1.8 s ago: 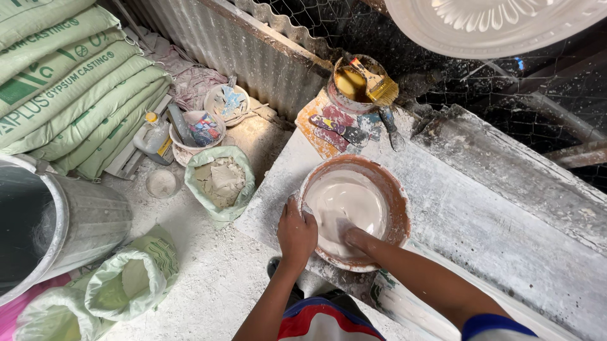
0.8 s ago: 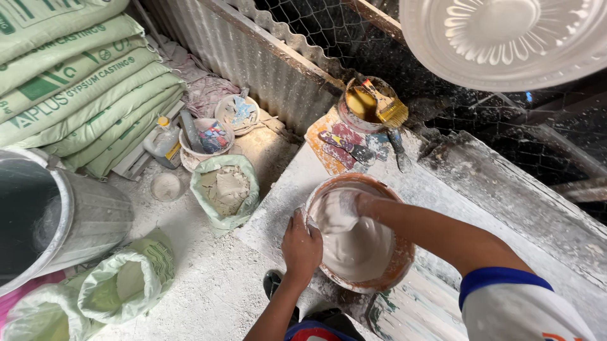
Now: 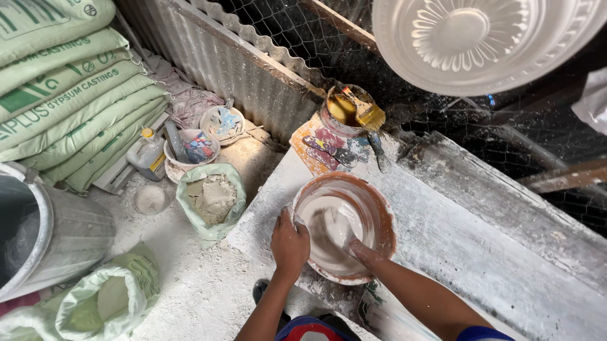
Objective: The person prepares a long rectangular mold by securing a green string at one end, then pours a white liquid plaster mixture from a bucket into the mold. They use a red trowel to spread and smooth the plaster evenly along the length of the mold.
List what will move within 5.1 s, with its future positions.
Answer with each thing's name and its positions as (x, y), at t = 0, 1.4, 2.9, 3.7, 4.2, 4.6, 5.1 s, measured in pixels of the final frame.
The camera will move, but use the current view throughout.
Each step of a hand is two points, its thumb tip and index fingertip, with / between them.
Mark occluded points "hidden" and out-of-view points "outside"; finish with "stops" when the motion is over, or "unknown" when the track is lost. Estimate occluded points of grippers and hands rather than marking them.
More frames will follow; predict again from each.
orange plastic bucket: (343, 227) (338, 231) (370, 266) (371, 264) (376, 276) stops
left hand: (297, 224)/(285, 209) (294, 222)/(290, 220) (333, 267)/(328, 270) (334, 266)/(330, 272) (341, 278)/(337, 288) (340, 286)/(340, 292) (343, 289)/(342, 295)
right hand: (323, 211)/(327, 220) (382, 233)/(377, 224) (392, 233)/(389, 233) (400, 247)/(394, 239) (387, 254)/(388, 252) (388, 253)/(388, 252) (383, 252)/(385, 250)

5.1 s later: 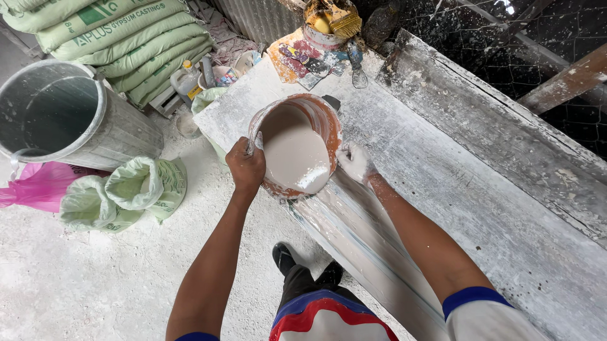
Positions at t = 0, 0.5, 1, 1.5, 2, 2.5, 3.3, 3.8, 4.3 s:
orange plastic bucket: (295, 146) (303, 149) (324, 164) (382, 218) (483, 328) outside outside outside outside
left hand: (256, 144)/(254, 148) (266, 149)/(264, 152) (287, 163)/(285, 165) (349, 215)/(350, 213) (447, 328)/(450, 330) outside outside outside outside
right hand: (338, 153)/(343, 154) (345, 156)/(350, 157) (363, 171)/(365, 172) (410, 203)/(409, 204) (480, 289)/(475, 287) outside outside outside outside

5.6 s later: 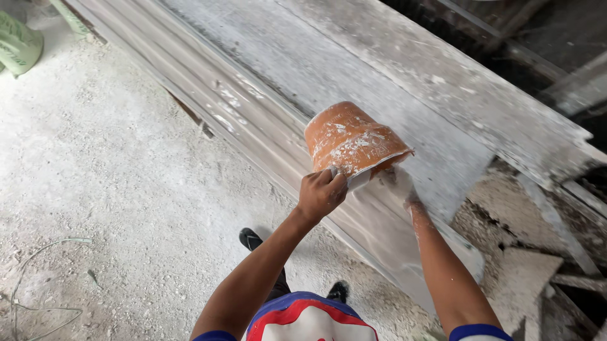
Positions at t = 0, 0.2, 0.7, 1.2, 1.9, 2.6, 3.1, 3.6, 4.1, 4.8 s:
orange plastic bucket: (355, 145) (300, 101) (184, 25) outside outside outside outside outside outside outside
left hand: (345, 185)/(339, 183) (293, 140)/(287, 143) (183, 67)/(177, 68) outside outside outside outside outside outside outside
right hand: (382, 172)/(382, 170) (343, 147)/(348, 143) (270, 97)/(277, 97) (212, 45)/(220, 48) outside outside outside outside outside outside

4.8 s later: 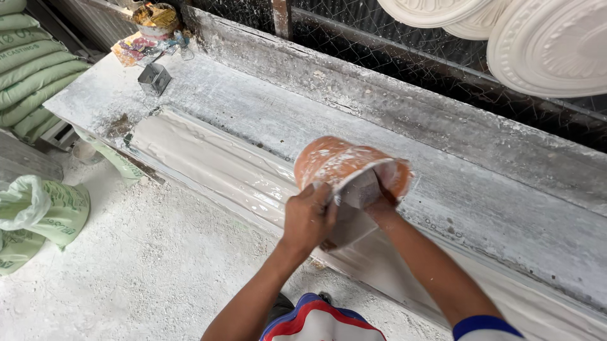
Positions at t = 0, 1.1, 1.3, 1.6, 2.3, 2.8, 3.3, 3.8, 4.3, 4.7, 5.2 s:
orange plastic bucket: (351, 185) (281, 180) (249, 174) (209, 167) (169, 108) (193, 95) (186, 82) (203, 94) (181, 101) (198, 106) (183, 97)
left hand: (332, 198)/(329, 197) (249, 201)/(250, 212) (215, 204)/(216, 214) (176, 192)/(180, 208) (140, 128)/(140, 134) (163, 96)/(165, 92) (163, 87)/(163, 81) (179, 90)/(177, 88) (154, 103)/(155, 100) (171, 103)/(172, 102) (161, 93)/(162, 89)
right hand: (348, 168)/(339, 164) (392, 210)/(386, 209) (382, 198)/(377, 207) (323, 171)/(324, 177) (261, 145)/(259, 144) (196, 119)/(198, 117) (229, 99)/(232, 98) (218, 116)/(208, 115) (283, 143)/(277, 150) (232, 109)/(234, 107) (242, 124)/(242, 115)

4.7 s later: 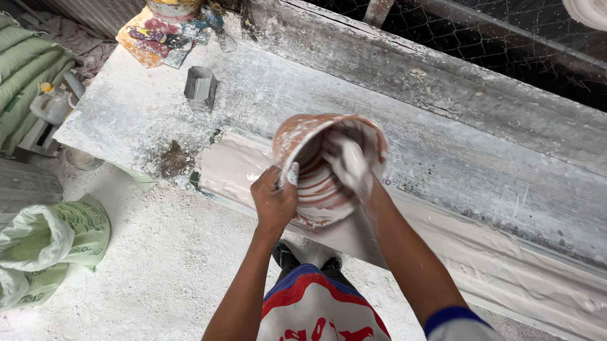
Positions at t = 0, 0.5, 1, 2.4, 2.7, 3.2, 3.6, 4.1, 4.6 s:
orange plastic bucket: (329, 169) (329, 171) (323, 141) (71, 99) (78, 100) stops
flat dark red scraper trowel: (155, 39) (155, 39) (155, 39) (155, 39) (155, 39) (155, 39) (148, 37) (136, 39) (160, 34)
left hand: (291, 170)/(292, 167) (296, 169)/(296, 164) (296, 164)/(296, 155) (76, 143)/(67, 142) (147, 129)/(158, 124) (164, 60)/(153, 66) (163, 54)/(165, 60) (153, 49)/(141, 58) (191, 70)/(170, 64)
right hand: (334, 143)/(327, 136) (334, 153)/(327, 138) (317, 152)/(309, 152) (326, 174)/(329, 182) (301, 165)/(303, 172) (309, 186)/(310, 193) (326, 202)/(326, 205) (335, 201)/(336, 203) (324, 182)/(322, 183)

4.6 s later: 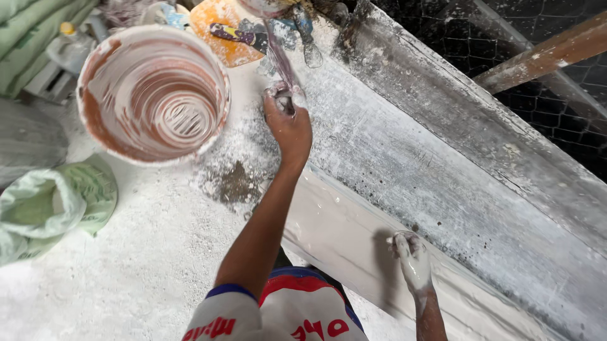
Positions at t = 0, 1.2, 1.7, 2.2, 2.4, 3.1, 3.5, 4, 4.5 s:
flat dark red scraper trowel: (279, 59) (219, 235) (254, 205) (264, 203) (264, 203) (217, 219) (261, 221) (282, 198) (253, 161)
left hand: (297, 100)/(272, 86) (218, 243)/(216, 229) (265, 218)/(263, 201) (285, 223)/(280, 202) (281, 221)/(279, 203) (222, 245)/(223, 226) (277, 245)/(274, 220) (304, 218)/(301, 191) (258, 199)/(252, 172)
right hand: (398, 238)/(394, 236) (277, 195)/(269, 180) (288, 225)/(288, 216) (298, 226)/(291, 215) (299, 225)/(293, 215) (261, 200)/(264, 187) (294, 195)/(290, 178) (319, 204)/(310, 194) (291, 186)/(299, 172)

